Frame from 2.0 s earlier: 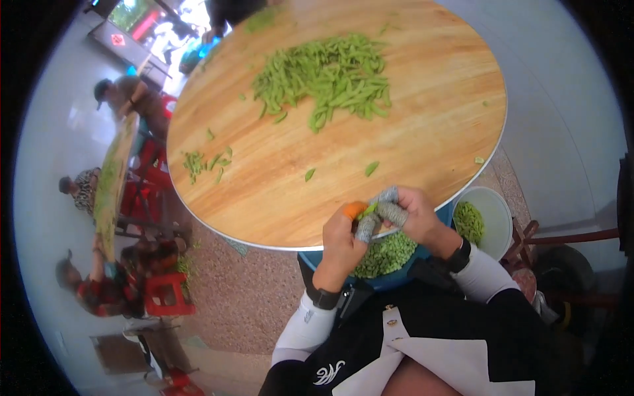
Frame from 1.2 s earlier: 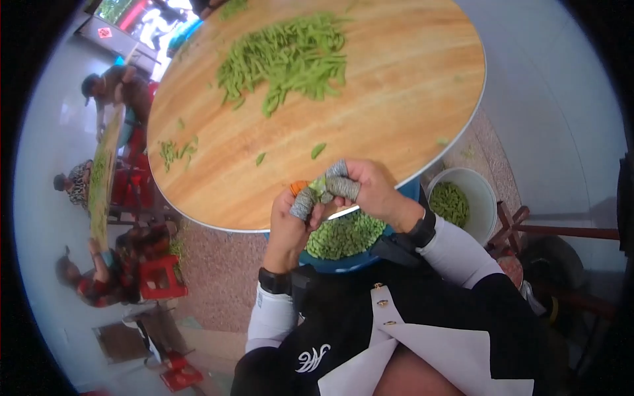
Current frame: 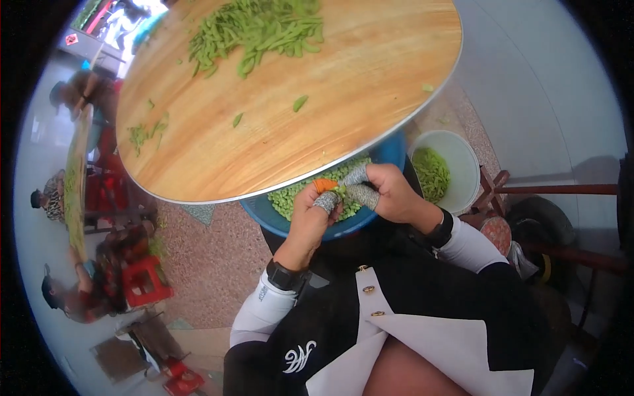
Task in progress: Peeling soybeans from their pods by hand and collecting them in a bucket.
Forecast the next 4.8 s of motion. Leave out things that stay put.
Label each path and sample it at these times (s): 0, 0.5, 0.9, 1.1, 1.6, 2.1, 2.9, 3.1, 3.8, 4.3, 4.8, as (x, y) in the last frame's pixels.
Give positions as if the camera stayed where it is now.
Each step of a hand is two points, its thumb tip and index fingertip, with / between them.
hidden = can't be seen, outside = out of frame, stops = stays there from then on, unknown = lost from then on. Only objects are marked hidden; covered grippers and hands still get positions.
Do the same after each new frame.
plump green soybean pod: (299, 103) (299, 103) (299, 103) (299, 103) (313, 120) (327, 147) (329, 155) (330, 154) (324, 165) (322, 172) (400, 160)
left hand: (334, 193)/(339, 190) (320, 220)/(320, 205) (322, 169)/(320, 157) (325, 150)/(319, 135) (306, 122)/(311, 129) (318, 153)/(319, 158) (331, 168)/(326, 161) (322, 158)/(326, 160) (316, 169)/(320, 175) (323, 177)/(322, 172) (326, 206)/(339, 191)
right hand: (350, 194)/(347, 187) (425, 161)/(425, 155) (442, 164)/(442, 160) (438, 164)/(438, 160) (359, 135)/(350, 135) (344, 150)/(335, 153) (340, 158)/(335, 154) (340, 163)/(334, 156) (336, 167)/(331, 158) (349, 188)/(344, 176) (409, 158)/(411, 152)

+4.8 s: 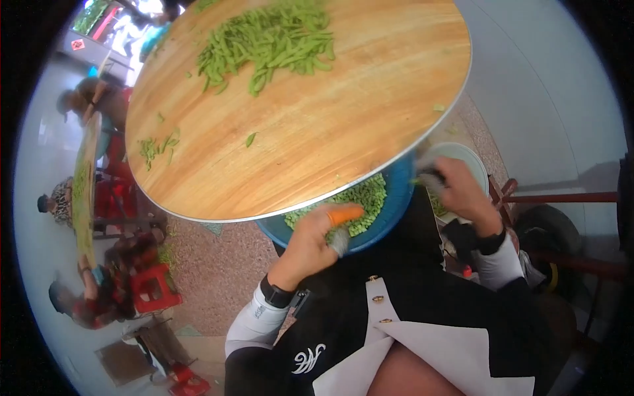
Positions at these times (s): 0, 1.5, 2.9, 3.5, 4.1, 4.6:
handful of green soybean pods: (266, 69) (284, 52) (304, 102) stops
green soybean pod: hidden hidden (271, 118) (338, 184) (348, 174) (349, 175)
left hand: (343, 227)/(357, 214) (305, 69)/(283, 42) (267, 120)/(269, 114) (322, 176)/(340, 194) (345, 192)/(343, 186) (344, 197)/(339, 176)
right hand: (424, 180)/(426, 173) (398, 100)/(395, 91) (347, 143)/(335, 129) (355, 182)/(346, 166) (361, 178)/(356, 184) (357, 174)/(356, 181)

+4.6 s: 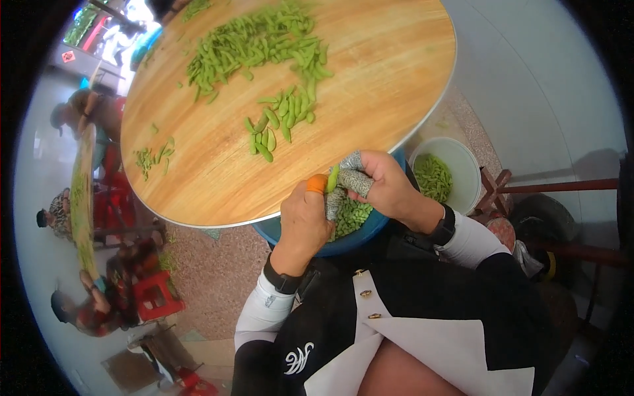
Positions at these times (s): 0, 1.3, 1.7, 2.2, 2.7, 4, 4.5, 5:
green soybean pod: (333, 178) (328, 197) (328, 210) (387, 190) hidden hidden hidden hidden
yellowish green soybean pod: (266, 152) (266, 152) (266, 152) (266, 152) (263, 145) (317, 179) (318, 176) (323, 174)
left hand: (331, 199)/(324, 179) (330, 210)/(330, 202) (329, 214)/(330, 209) (327, 228)/(332, 207) (262, 154)/(259, 145) (313, 203)/(310, 179) (316, 194)/(311, 180) (318, 197)/(312, 176)
right hand: (340, 177)/(340, 184) (348, 204)/(341, 194) (349, 220)/(343, 212) (391, 191)/(385, 179) (412, 160)/(408, 154) (328, 177)/(326, 180) stops

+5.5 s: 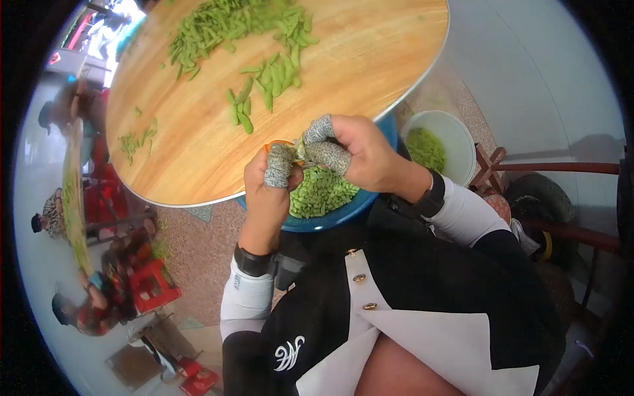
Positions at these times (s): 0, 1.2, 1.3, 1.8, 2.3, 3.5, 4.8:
green soybean pod: (246, 123) (253, 124) (268, 131) (300, 144) (306, 147) (299, 148) (299, 162)
left hand: (281, 153)/(294, 154) (257, 133)/(247, 130) (271, 143)/(260, 136) (298, 167)/(290, 152) (298, 161)/(297, 152) (295, 156)/(300, 161) (290, 159)/(296, 159)
right hand: (316, 155)/(308, 152) (363, 136)/(358, 136) (333, 134)/(327, 138) (324, 147)/(310, 151) (323, 144)/(316, 144) (313, 144)/(307, 144) (329, 172)/(319, 160)

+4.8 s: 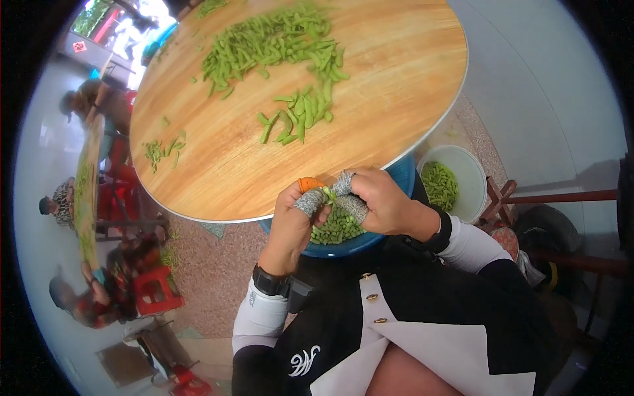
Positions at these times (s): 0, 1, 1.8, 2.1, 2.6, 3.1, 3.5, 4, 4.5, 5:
green soybean pod: (289, 140) (289, 140) (289, 140) (288, 137) (329, 173) (336, 175) (332, 185) (332, 188) (328, 192) (327, 195)
left hand: (318, 190)/(323, 189) (333, 207)/(338, 199) (322, 183)/(318, 172) (290, 145)/(285, 135) (320, 176)/(326, 180) (333, 184)/(335, 181) (329, 203)/(329, 181) (326, 204)/(326, 185) (323, 211)/(325, 190) (325, 198)/(326, 194)
right hand: (353, 204)/(345, 193) (366, 210)/(366, 200) (426, 178)/(427, 173) (388, 172)/(387, 169) (345, 178)/(335, 177) (344, 180)/(335, 177) (340, 187)/(336, 183) (338, 190)/(334, 187) (336, 193)/(331, 189) (338, 201)/(333, 194)

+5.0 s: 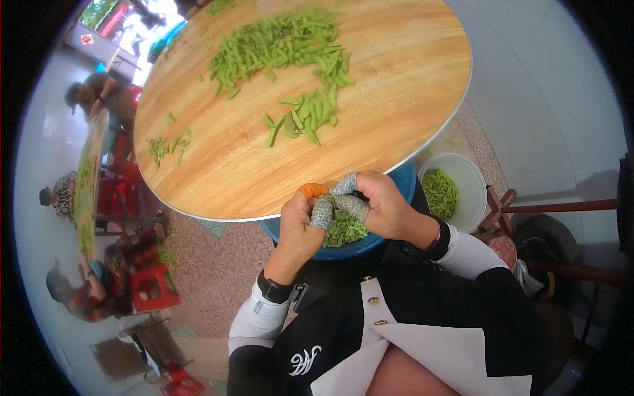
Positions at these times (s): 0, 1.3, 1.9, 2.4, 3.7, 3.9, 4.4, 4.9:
thin dark green soybean pod: (272, 135) hidden (259, 108) (208, 109) (201, 103) stops
short green soybean pod: hidden hidden hidden hidden hidden hidden (313, 83) (271, 80)
left hand: (328, 199)/(329, 195) (277, 115)/(264, 113) (261, 113)/(260, 102) (210, 118)/(203, 115) (309, 82)/(306, 77) (308, 84)/(305, 81) (305, 91)/(307, 82) (262, 89)/(263, 82)
right hand: (340, 202)/(335, 196) (391, 131)/(388, 119) stops

